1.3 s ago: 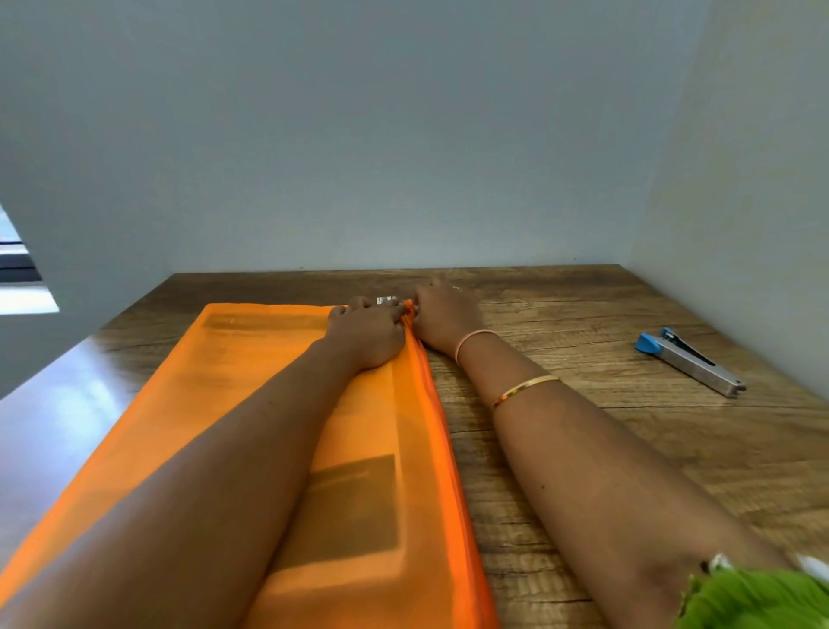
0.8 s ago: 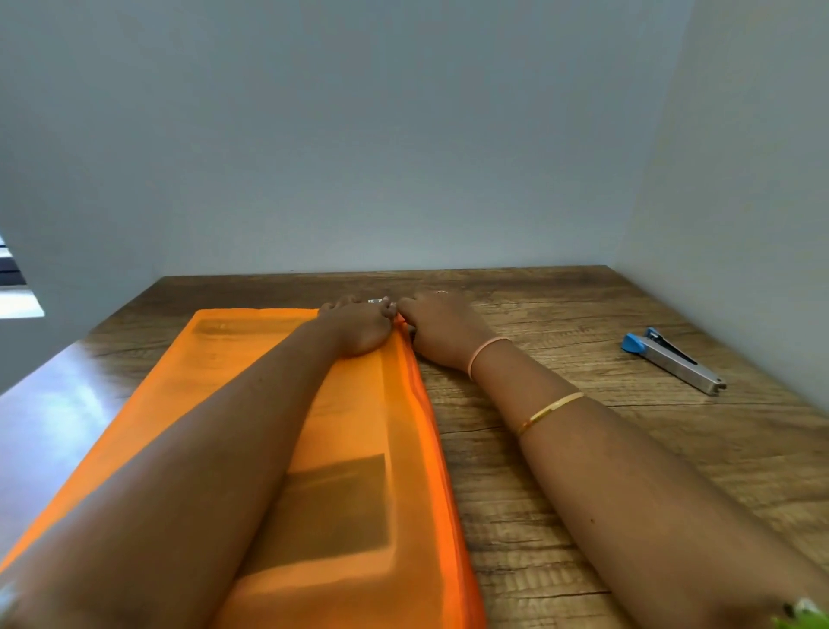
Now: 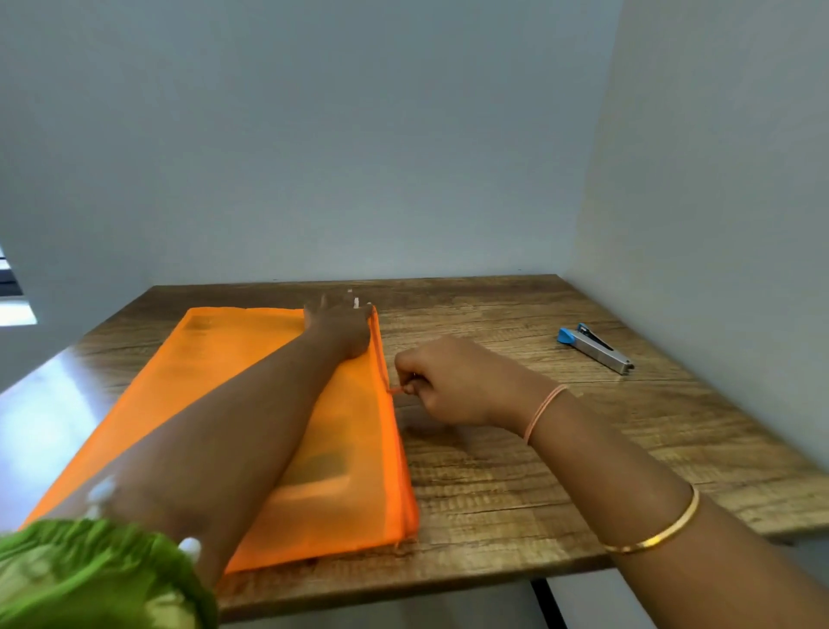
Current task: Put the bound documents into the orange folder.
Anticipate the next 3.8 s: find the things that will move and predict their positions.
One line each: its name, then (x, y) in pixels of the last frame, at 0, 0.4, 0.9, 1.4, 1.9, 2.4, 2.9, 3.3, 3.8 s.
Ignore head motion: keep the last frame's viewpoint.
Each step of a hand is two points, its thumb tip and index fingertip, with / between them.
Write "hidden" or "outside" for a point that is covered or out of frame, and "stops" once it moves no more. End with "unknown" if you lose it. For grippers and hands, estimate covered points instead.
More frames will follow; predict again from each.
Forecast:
orange mesh zipper folder: (253, 405) (287, 405) (276, 395) (275, 400) (281, 417) (337, 371) (350, 369) (344, 374) (343, 372)
silver and blue stapler: (596, 349) (596, 349) (596, 349) (596, 349) (596, 349) (596, 349) (596, 349) (582, 347) (470, 343)
left hand: (363, 319)/(369, 295) (393, 337)/(386, 333) (395, 362)/(389, 341) (406, 359)/(389, 341) (194, 367)/(178, 349) (246, 360)/(253, 325) (321, 359)/(298, 340) (260, 343)/(249, 339) (261, 350)/(254, 342)
right hand: (412, 381)/(408, 388) (406, 361)/(408, 358) (467, 425)/(475, 449) (487, 497)/(488, 525) (370, 397)/(395, 372) (423, 367)/(421, 346) (437, 351)/(458, 334) (559, 345)/(567, 338) (444, 336)/(461, 325)

